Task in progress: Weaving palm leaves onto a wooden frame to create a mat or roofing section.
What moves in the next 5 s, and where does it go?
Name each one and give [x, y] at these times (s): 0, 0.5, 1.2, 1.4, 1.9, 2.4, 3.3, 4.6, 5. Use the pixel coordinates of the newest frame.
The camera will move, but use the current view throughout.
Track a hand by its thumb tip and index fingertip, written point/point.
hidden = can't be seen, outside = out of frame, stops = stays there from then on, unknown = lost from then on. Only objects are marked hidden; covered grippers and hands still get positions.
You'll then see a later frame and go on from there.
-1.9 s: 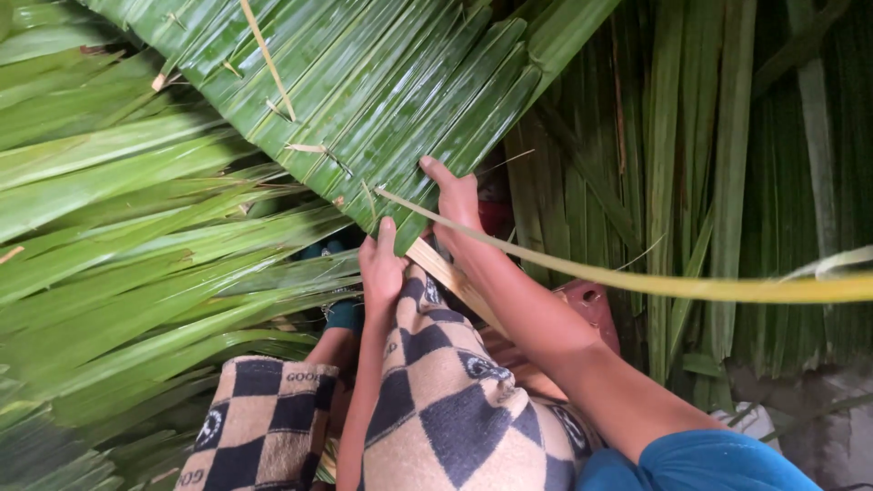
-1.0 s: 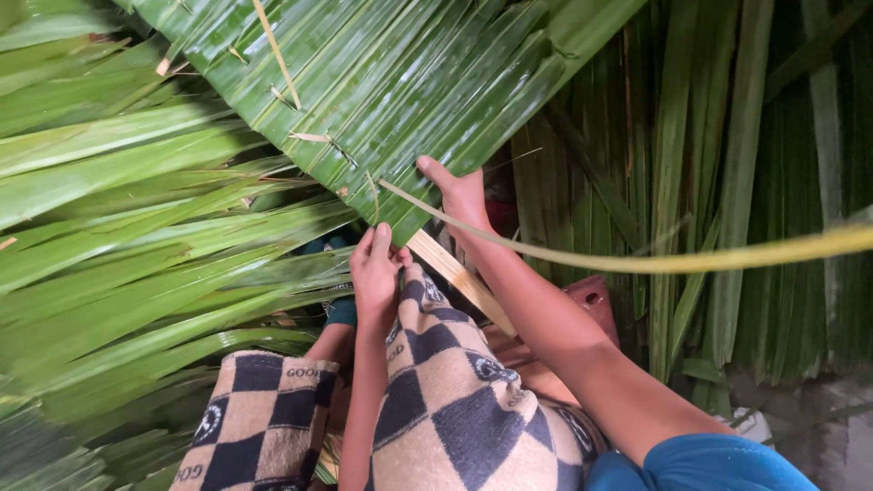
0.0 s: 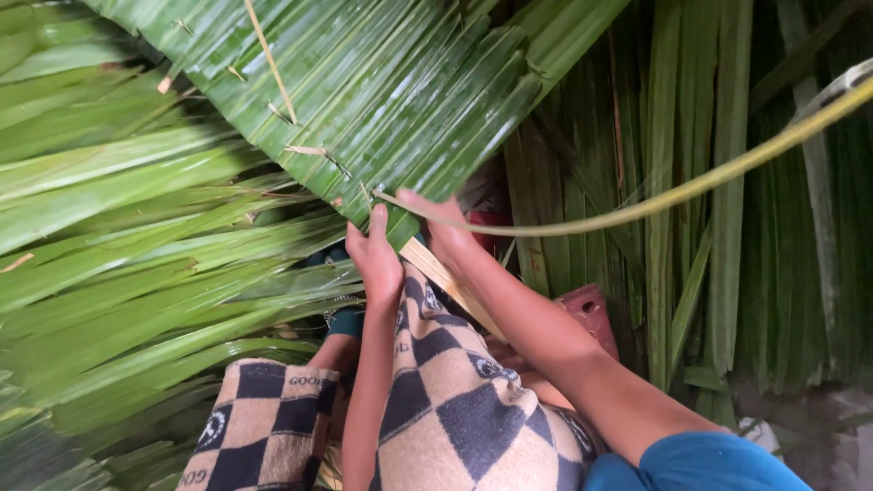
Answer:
stitched palm leaf panel on wooden slat: [355, 95] [344, 86] [336, 87] [334, 85] [330, 84] [327, 81] [326, 82] [321, 67] [319, 67]
long thin stitching strip: [641, 209] [641, 209] [147, 87] [178, 124] [534, 316] [628, 254] [616, 179] [825, 112] [758, 50]
left hand: [379, 207]/[371, 201] [362, 202]/[353, 195] [244, 113]/[251, 119] [319, 195]/[326, 202] [343, 204]/[343, 202] [343, 199]/[345, 201] [348, 197]/[351, 199] [348, 191]/[354, 195] [350, 216]/[347, 206]
right hand: [404, 208]/[420, 183] [369, 197]/[388, 183] [365, 196]/[388, 181] [372, 193]/[394, 183] [362, 188]/[391, 185] [370, 184]/[409, 186] [358, 178]/[396, 181] [364, 180]/[393, 182] [370, 181]/[386, 179]

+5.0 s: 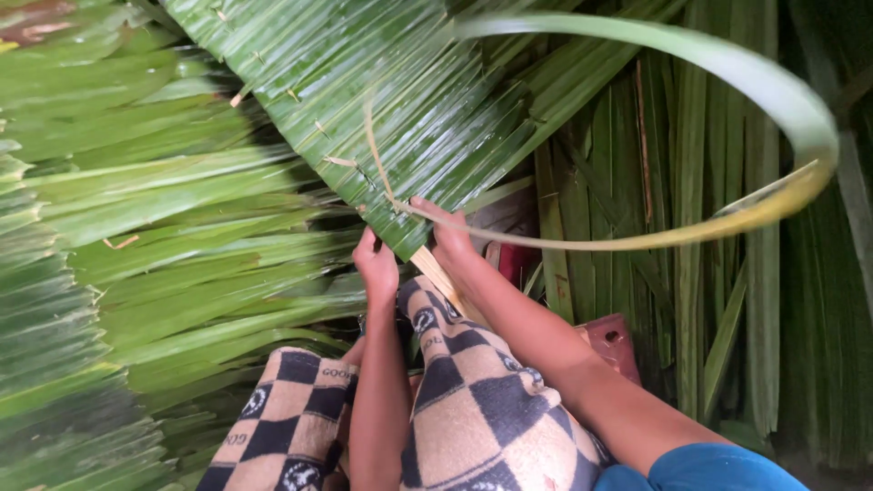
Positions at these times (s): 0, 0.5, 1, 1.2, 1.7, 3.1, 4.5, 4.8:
stitched palm leaf panel on wooden slat: [379, 106] [380, 107] [384, 111] [382, 112] [383, 115] [377, 113] [380, 75] [379, 32]
long thin stitching strip: [777, 95] [688, 74] [670, 183] [612, 342] [614, 345] [457, 438] [475, 255] [647, 18]
left hand: [394, 233]/[392, 224] [387, 225]/[387, 222] [386, 219]/[385, 217] [386, 219]/[387, 215] [386, 221]/[386, 217] [384, 211]/[385, 208] [394, 212]/[388, 219] [406, 192]/[397, 198]
right hand: [413, 203]/[428, 203] [409, 199]/[423, 194] [410, 200]/[426, 194] [412, 198]/[444, 208] [411, 203]/[428, 199] [408, 203]/[423, 196] [432, 204]/[413, 174] [403, 170]/[416, 158]

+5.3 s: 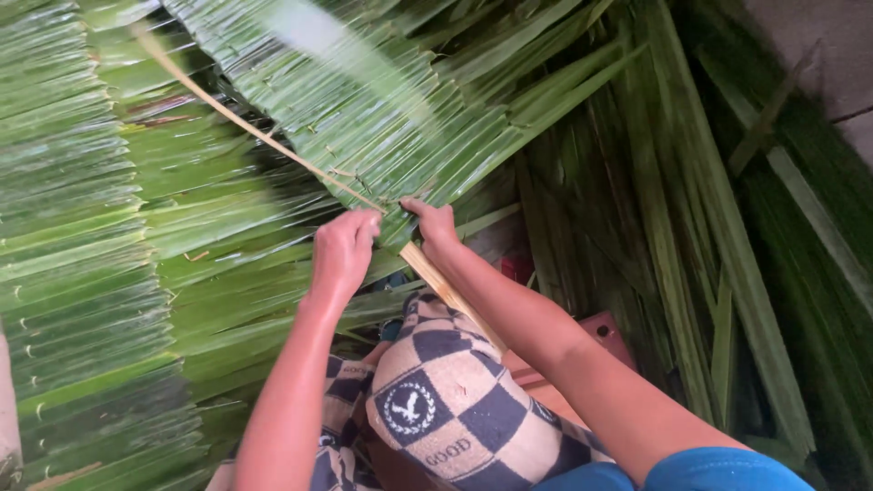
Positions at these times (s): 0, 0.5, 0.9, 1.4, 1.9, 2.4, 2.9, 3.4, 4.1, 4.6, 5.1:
stitched palm leaf panel on wooden slat: [362, 102] [357, 113] [355, 96] [356, 105] [356, 100] [349, 114] [350, 109] [358, 119] [354, 117] [362, 121] [357, 124]
long thin stitching strip: [232, 116] [274, 106] [288, 300] [322, 175] [358, 258] [317, 339] [330, 163] [363, 199] [396, 229] [364, 162] [365, 162]
left hand: [372, 221]/[381, 224] [396, 226]/[403, 231] [209, 418]/[208, 361] [393, 235]/[386, 211] [364, 296]/[383, 318] [298, 385]/[294, 356] [378, 235]/[401, 234] [387, 255]/[410, 266] [387, 230]/[394, 232] [389, 238]/[394, 242] [391, 239]/[397, 246]
right hand: [397, 199]/[419, 205] [398, 202]/[416, 210] [409, 205]/[405, 205] [394, 203]/[414, 210] [395, 203]/[417, 209] [402, 208]/[402, 216] [395, 205]/[416, 214] [386, 197]/[413, 208] [383, 245]/[392, 210] [402, 214]/[404, 238] [401, 214]/[407, 239]

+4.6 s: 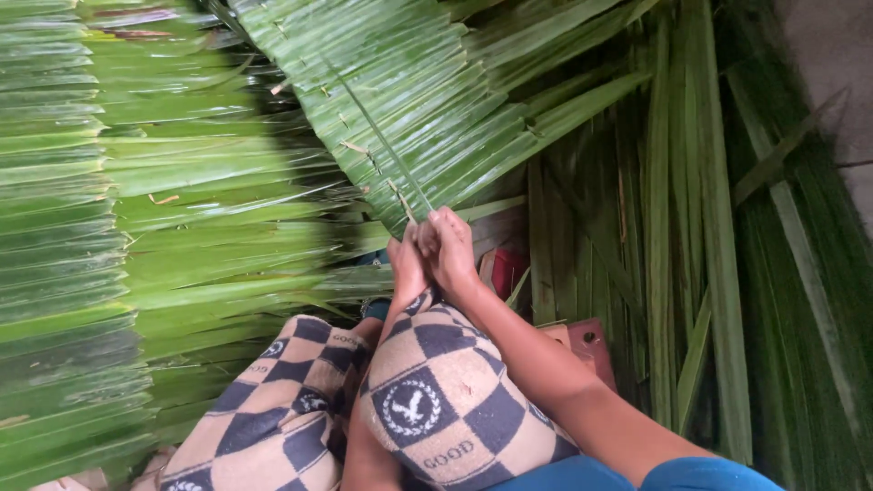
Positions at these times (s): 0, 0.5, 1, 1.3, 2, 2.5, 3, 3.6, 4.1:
stitched palm leaf panel on wooden slat: [389, 102] [383, 104] [370, 99] [383, 85] [425, 119] stops
long thin stitching strip: [389, 147] [389, 148] [432, 149] stops
dark green palm leaf: hidden hidden hidden hidden [682, 248] [681, 191] [641, 177] [618, 220] [618, 220]
green palm leaf: hidden hidden hidden hidden hidden [810, 178] [845, 232] hidden hidden
left hand: [398, 230]/[400, 234] [399, 232]/[403, 239] [413, 238]/[420, 234] [419, 245]/[429, 240] [420, 244]/[403, 258] [752, 279]/[725, 265] [704, 286]/[677, 239] [561, 318]/[563, 272] unknown
right hand: [433, 212]/[433, 238] [433, 212]/[436, 239] [549, 225]/[555, 209] [619, 286]/[657, 273] [675, 340]/[682, 332] [704, 340]/[716, 339] [784, 348]/[780, 367] [724, 366]/[751, 353] [716, 368]/[719, 371]

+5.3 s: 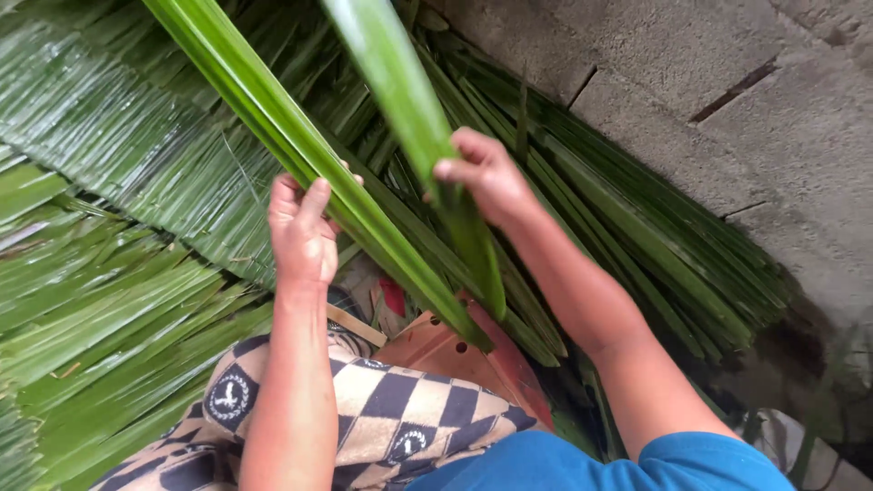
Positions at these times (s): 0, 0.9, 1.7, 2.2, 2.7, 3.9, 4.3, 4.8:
stitched palm leaf panel on wooden slat: [143, 157] [143, 157] [143, 157] [143, 157] [143, 157] [275, 232] [266, 224] [266, 224]
bright green palm leaf: [293, 143] [305, 149] [289, 166] [287, 221] [272, 291] [337, 294] [355, 295] [364, 308]
pale green palm leaf: [402, 102] [324, 110] [337, 148] [299, 193] [287, 247] [330, 283] [337, 289] [339, 291]
left hand: [323, 176]/[312, 174] [348, 193]/[338, 172] [319, 189]/[308, 177] [310, 237]/[222, 202] [264, 267]/[262, 255] [261, 353]/[247, 349] [285, 355]/[274, 356] [312, 326]/[317, 319]
right hand: [424, 179]/[432, 168] [427, 244]/[423, 246] [394, 235]/[400, 221] [394, 238]/[376, 228] [336, 204]/[320, 171] [378, 327]/[378, 319] [384, 253]/[377, 234] [402, 257]/[408, 252]

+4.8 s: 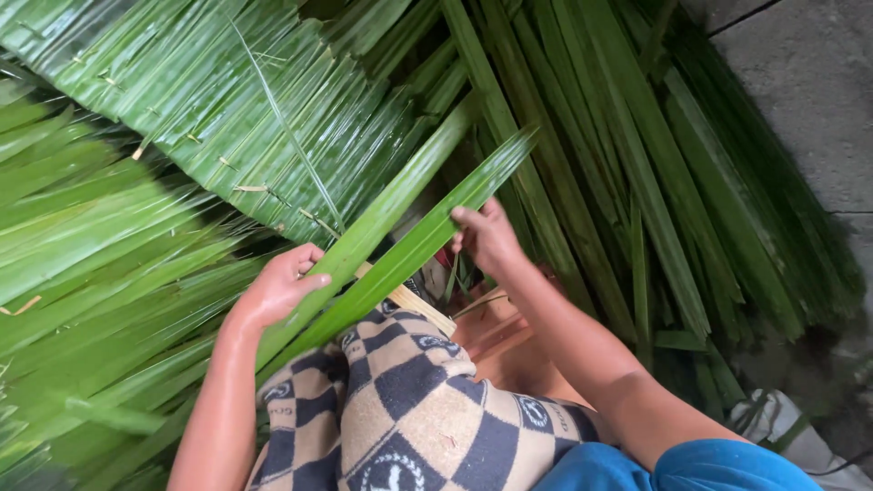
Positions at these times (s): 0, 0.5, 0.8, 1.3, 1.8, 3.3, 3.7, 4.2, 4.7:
stitched palm leaf panel on wooden slat: [232, 116] [232, 116] [232, 116] [232, 116] [232, 116] [202, 85] [213, 112] stops
bright green palm leaf: [396, 266] [406, 242] [401, 242] [400, 243] [392, 255] [333, 227] [352, 240] stops
pale green palm leaf: [362, 239] [392, 219] [390, 218] [389, 227] [376, 242] [317, 218] [340, 231] stops
left hand: [325, 284]/[329, 272] [338, 282]/[336, 264] [339, 282]/[335, 265] [338, 293]/[329, 277] [356, 303]/[336, 284] [313, 287]/[288, 261] [330, 281]/[312, 260] [309, 263]/[313, 263] [305, 270]/[311, 271]
right hand: [456, 207]/[461, 198] [441, 201]/[446, 204] [431, 198]/[442, 191] [440, 196]/[444, 195] [426, 210]/[429, 211] [353, 269]/[338, 245] [375, 204]/[378, 204] [365, 221]/[373, 219] [369, 215]/[379, 216]

